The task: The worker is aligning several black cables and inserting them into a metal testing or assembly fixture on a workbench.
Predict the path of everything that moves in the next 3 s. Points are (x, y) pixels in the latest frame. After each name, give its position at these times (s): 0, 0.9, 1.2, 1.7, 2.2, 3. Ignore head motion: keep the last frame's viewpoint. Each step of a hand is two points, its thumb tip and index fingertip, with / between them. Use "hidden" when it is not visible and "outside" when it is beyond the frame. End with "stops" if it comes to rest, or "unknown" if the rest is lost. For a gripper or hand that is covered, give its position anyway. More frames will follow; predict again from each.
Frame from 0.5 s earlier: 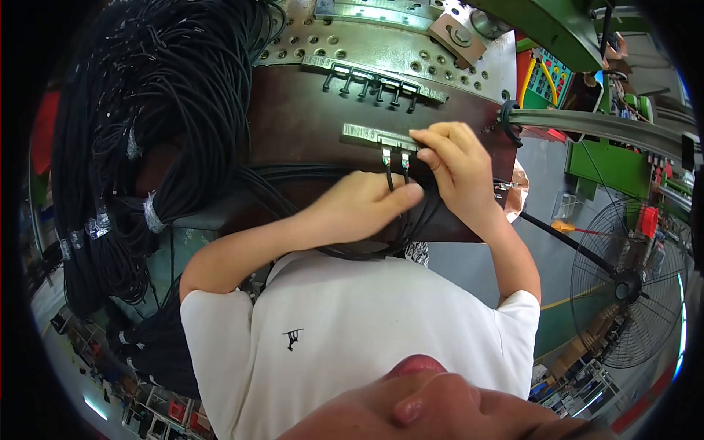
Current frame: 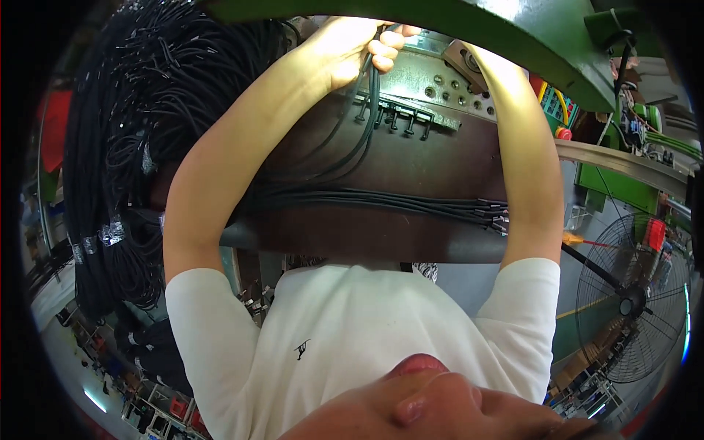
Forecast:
small bunch of black cables: (365, 121) (379, 133) stops
left hand: (396, 15)/(410, 32) (346, 29)/(340, 17) (351, 30)/(339, 21) (325, 102)/(336, 38) (272, 238)/(269, 223) (307, 280)/(309, 264)
right hand: (451, 19)/(445, 11) (424, 40)/(437, 35) (440, 39)/(448, 29) (506, 125)/(516, 107) (454, 248)/(459, 240) (533, 231)/(545, 221)

